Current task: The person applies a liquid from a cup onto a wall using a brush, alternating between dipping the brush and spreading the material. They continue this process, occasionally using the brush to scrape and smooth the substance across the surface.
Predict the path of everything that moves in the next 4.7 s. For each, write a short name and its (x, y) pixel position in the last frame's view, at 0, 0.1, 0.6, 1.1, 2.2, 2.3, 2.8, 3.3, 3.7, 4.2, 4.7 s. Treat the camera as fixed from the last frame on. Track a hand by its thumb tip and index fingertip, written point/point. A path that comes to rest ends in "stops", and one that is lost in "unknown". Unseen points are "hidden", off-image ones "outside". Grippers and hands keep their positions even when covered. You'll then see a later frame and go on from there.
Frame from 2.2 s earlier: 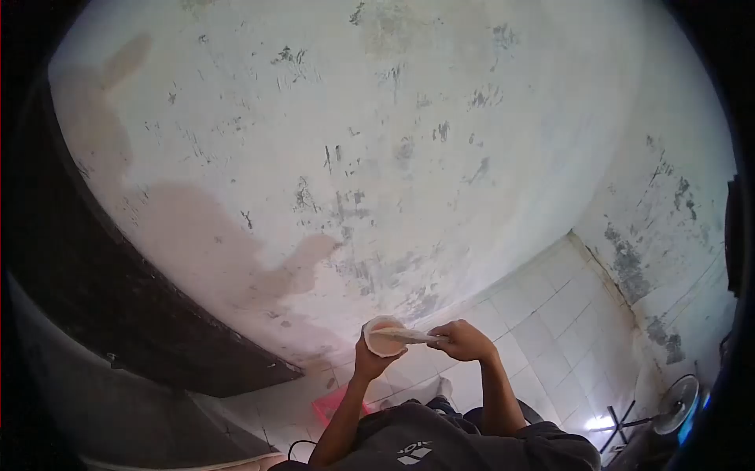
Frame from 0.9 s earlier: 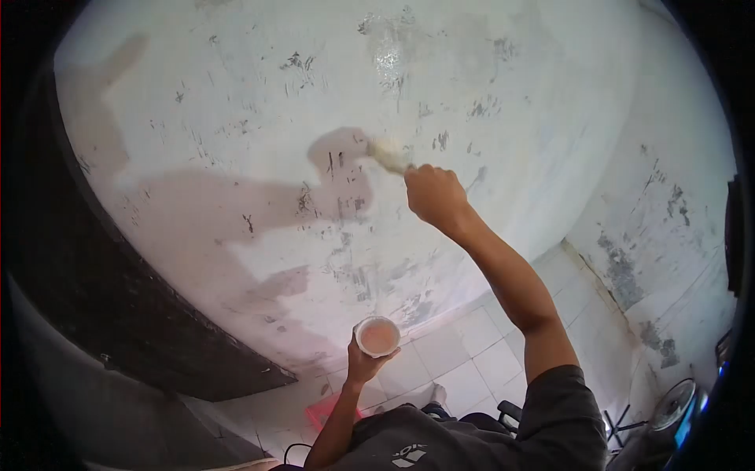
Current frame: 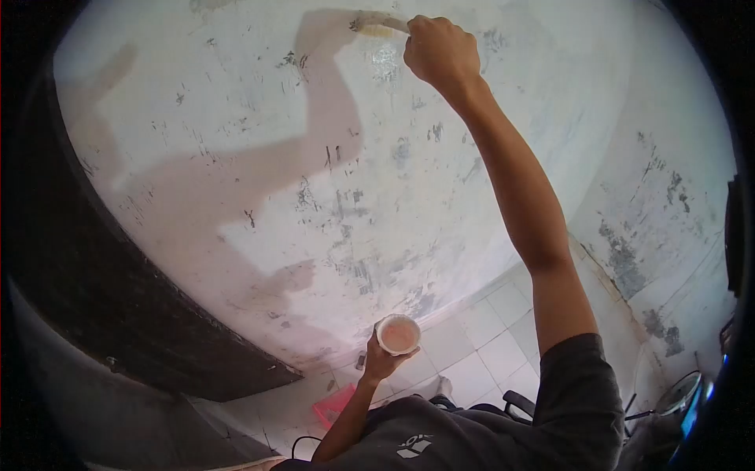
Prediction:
flat paintbrush: (389, 22) (392, 22) (390, 76) (407, 148) (413, 96) (412, 124) (414, 96) (417, 9) (412, 30) (438, 128) (432, 43)
right hand: (416, 43)/(419, 42) (419, 45)/(421, 45) (407, 101)/(408, 104) (436, 165)/(433, 162) (434, 120)/(435, 125) (436, 144)/(437, 147) (441, 112)/(442, 112) (448, 24)/(453, 29) (437, 57)/(440, 58) (468, 132)/(466, 130) (454, 60)/(457, 60)

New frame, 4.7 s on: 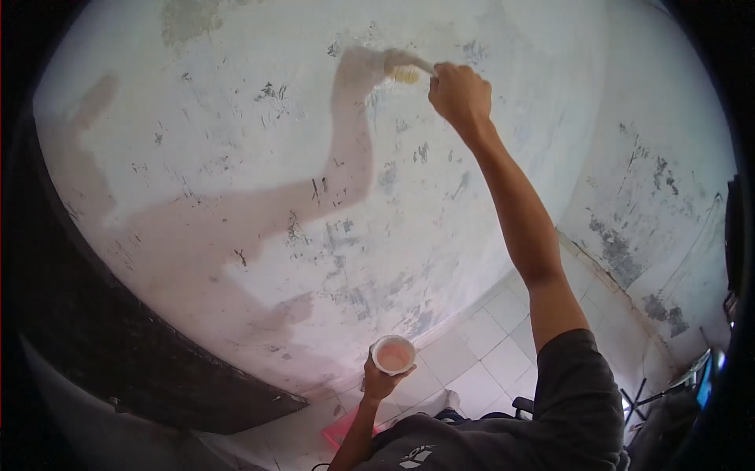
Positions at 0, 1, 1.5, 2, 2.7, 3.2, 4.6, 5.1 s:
flat paintbrush: (413, 62) (426, 135) (423, 62) (434, 90) (448, 128) (455, 85) (434, 20) (425, 80)
right hand: (437, 79)/(439, 78) (462, 139)/(456, 135) (448, 73)/(451, 75) (455, 21)/(457, 25) (465, 135)/(471, 140) (463, 104)/(455, 115) (462, 43)/(461, 42) (451, 104)/(450, 106)

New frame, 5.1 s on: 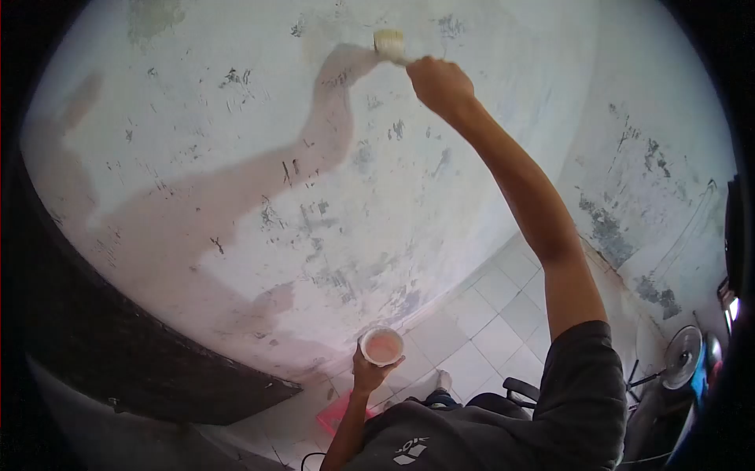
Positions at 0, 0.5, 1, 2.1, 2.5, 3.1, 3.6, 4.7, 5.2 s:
white cup of pinkish liquid: (381, 346) (392, 344) (386, 346) (432, 301) (447, 273) (450, 264) (459, 266) (473, 277) (479, 276)
flat paintbrush: (394, 54) (412, 56) hidden (465, 281) (477, 248) (475, 244) (480, 256) (484, 269) (491, 268)
left hand: (404, 359)/(378, 336) (413, 357)/(389, 332) (407, 358)/(382, 335) (453, 309)/(425, 291) (468, 280)/(439, 265) (467, 264)/(440, 252) (474, 270)/(452, 255) (491, 282)/(469, 265) (496, 282)/(476, 265)
right hand: (421, 77)/(421, 80) (447, 68)/(441, 64) outside (481, 289)/(481, 297) (493, 255)/(493, 263) (493, 245)/(496, 253) (495, 252)/(497, 251) (493, 264)/(496, 263) (500, 265)/(500, 267)

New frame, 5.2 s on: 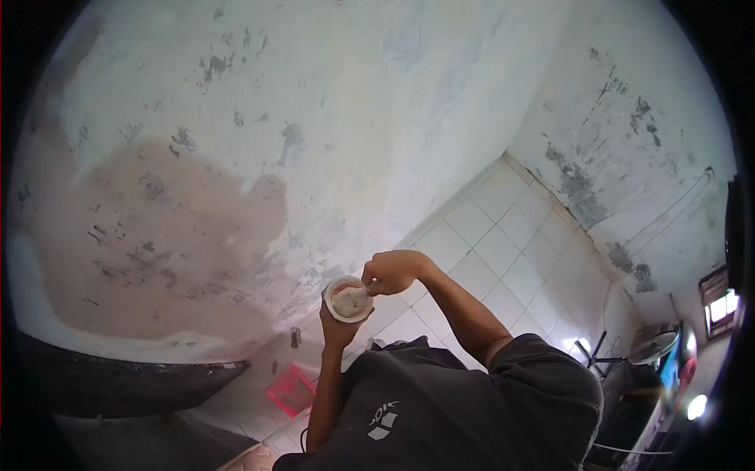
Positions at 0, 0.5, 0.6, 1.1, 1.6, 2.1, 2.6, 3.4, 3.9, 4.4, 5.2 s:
white cup of pinkish liquid: (348, 300) (350, 303) (351, 304) (342, 307) (331, 309) (337, 308) (320, 301) (287, 314) (290, 315) (304, 316) (317, 318)
flat paintbrush: (357, 297) (358, 296) (354, 297) (353, 301) (346, 307) (350, 305) (345, 282) outside outside (228, 2) (248, 8)
left hand: (374, 309)/(345, 285) (375, 310)/(345, 286) (377, 311)/(346, 288) (368, 312)/(338, 292) (358, 311)/(324, 295) (363, 311)/(332, 294) (346, 305)/(308, 292) (315, 316)/(277, 302) (318, 319)/(280, 304) (332, 321)/(294, 305) (346, 323)/(309, 306)
right hand: (369, 294)/(375, 292) (384, 290)/(386, 288) (379, 294)/(381, 290) (373, 301)/(369, 294) (368, 303)/(379, 302) (368, 303)/(379, 308) (372, 283)/(381, 291) outside outside unknown

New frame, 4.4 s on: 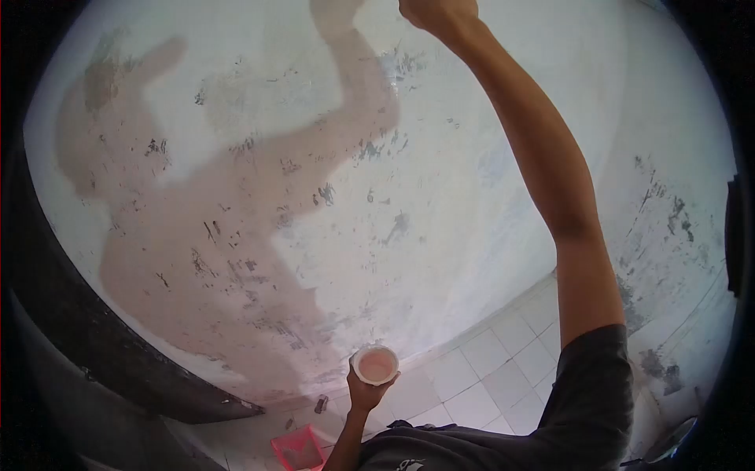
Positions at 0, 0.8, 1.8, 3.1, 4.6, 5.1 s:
white cup of pinkish liquid: (376, 365) (387, 369) (395, 375) (406, 371) (407, 368) (405, 362)
flat paintbrush: (406, 115) (418, 126) (423, 54) hidden outside (432, 64)
left hand: (399, 374)/(370, 354) (409, 378)/(383, 358) (416, 383)/(390, 363) (428, 382)/(401, 359) (428, 378)/(402, 358) (426, 373)/(402, 351)
right hand: outside (453, 136)/(453, 138) (446, 75)/(446, 77) (460, 10)/(462, 16) (482, 2)/(480, 4) (459, 79)/(458, 84)

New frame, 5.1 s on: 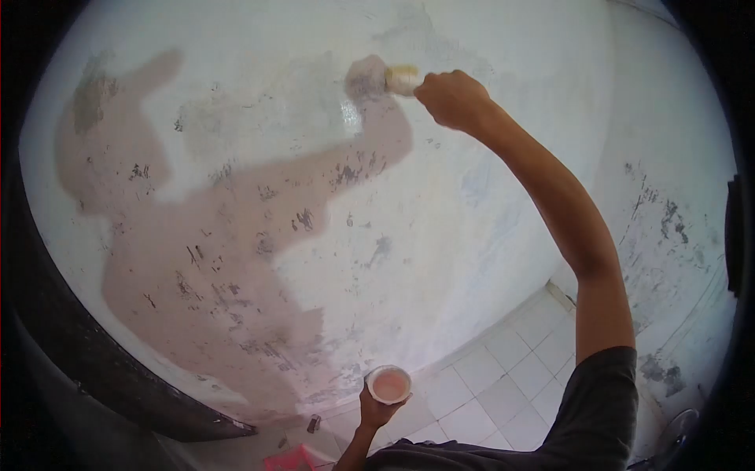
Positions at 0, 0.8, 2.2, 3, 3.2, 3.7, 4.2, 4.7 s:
white cup of pinkish liquid: (389, 385) (373, 383) (309, 393) (304, 400) (305, 402) (303, 398) (301, 394) (296, 392)
flat paintbrush: (406, 84) (365, 38) (315, 326) (301, 392) (303, 395) (305, 386) stops
left hand: (411, 395)/(385, 375) (395, 395)/(367, 371) (329, 408)/(302, 378) (323, 410)/(296, 382) (327, 415)/(300, 384) (325, 411)/(296, 381) (324, 404)/(297, 377) (319, 404)/(292, 376)
right hand: (434, 98)/(433, 103) (398, 31)/(400, 32) (348, 323)/(340, 320) (316, 385)/(329, 380) (316, 392)/(328, 386) (322, 380)/(334, 378) (323, 385)/(331, 384) (333, 386)/(320, 378)

